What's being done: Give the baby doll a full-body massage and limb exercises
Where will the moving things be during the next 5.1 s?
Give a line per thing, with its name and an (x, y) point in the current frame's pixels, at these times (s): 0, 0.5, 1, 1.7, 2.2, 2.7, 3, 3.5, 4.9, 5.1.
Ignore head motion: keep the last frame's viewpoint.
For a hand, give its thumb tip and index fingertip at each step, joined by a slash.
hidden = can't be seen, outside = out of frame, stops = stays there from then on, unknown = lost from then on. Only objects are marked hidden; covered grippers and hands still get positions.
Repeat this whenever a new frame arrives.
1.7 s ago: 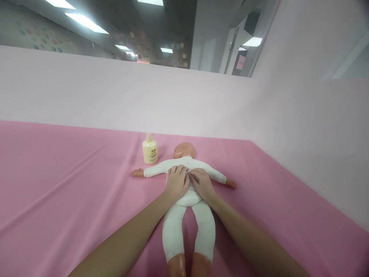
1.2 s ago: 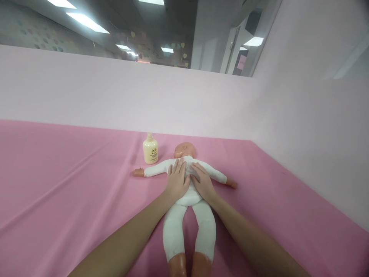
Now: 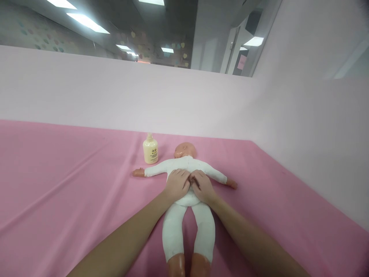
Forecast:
left hand: (187, 180)/(189, 182) (187, 177)/(189, 177) (186, 177)/(189, 173) (185, 175)/(187, 167) (185, 175)/(186, 164) (185, 175)/(185, 163) (184, 174)/(185, 163) (189, 183)/(186, 189) (186, 176)/(187, 179) (185, 175)/(187, 178)
right hand: (194, 182)/(191, 183) (192, 180)/(188, 179) (193, 179)/(187, 174) (193, 177)/(190, 169) (193, 177)/(191, 166) (193, 177)/(192, 164) (191, 178)/(191, 164) (192, 184)/(193, 188) (194, 179)/(189, 175) (194, 179)/(190, 174)

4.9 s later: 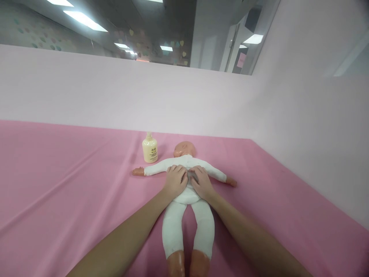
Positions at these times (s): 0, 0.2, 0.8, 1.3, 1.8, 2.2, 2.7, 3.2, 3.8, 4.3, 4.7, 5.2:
left hand: (185, 174)/(187, 177) (185, 174)/(186, 176) (184, 174)/(186, 168) (184, 173)/(185, 164) (184, 173)/(184, 160) (184, 173)/(184, 161) (186, 175)/(189, 171) (188, 183)/(186, 188) (188, 179)/(188, 183) (187, 177)/(186, 181) (187, 176)/(187, 179) (186, 175)/(187, 177)
right hand: (193, 177)/(189, 173) (193, 177)/(189, 172) (194, 176)/(190, 167) (194, 175)/(192, 163) (194, 175)/(194, 162) (193, 175)/(193, 162) (193, 177)/(189, 170) (191, 183)/(193, 189) (191, 179)/(192, 185) (191, 178)/(192, 183) (191, 177)/(190, 180) (191, 178)/(188, 177)

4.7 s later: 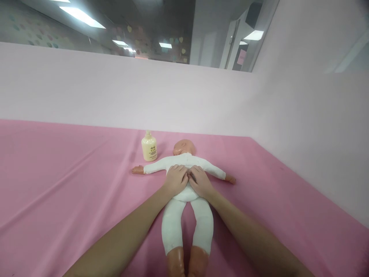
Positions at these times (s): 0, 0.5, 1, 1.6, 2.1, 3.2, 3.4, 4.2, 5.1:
left hand: (186, 174)/(187, 177) (185, 173)/(186, 175) (185, 174)/(187, 173) (185, 174)/(188, 169) (184, 172)/(187, 161) (185, 172)/(186, 161) (184, 172)/(185, 160) (189, 178)/(185, 185) (189, 178)/(184, 185)
right hand: (191, 175)/(190, 178) (190, 176)/(188, 175) (190, 175)/(188, 172) (191, 175)/(187, 169) (191, 175)/(188, 164) (191, 174)/(189, 162) (191, 174)/(190, 162) (189, 181)/(192, 185) (189, 181)/(191, 186)

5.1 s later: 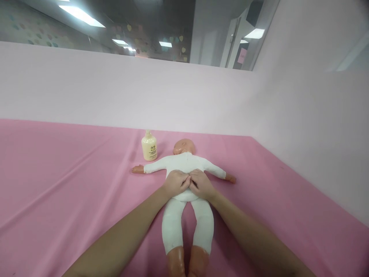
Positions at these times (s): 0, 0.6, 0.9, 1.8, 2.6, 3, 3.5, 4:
left hand: (189, 177)/(185, 185) (189, 175)/(187, 181) (188, 174)/(187, 179) (186, 173)/(189, 173) (185, 172)/(187, 165) stops
right hand: (189, 180)/(192, 186) (191, 177)/(190, 179) (191, 176)/(190, 179) (192, 175)/(188, 170) (191, 175)/(188, 166) stops

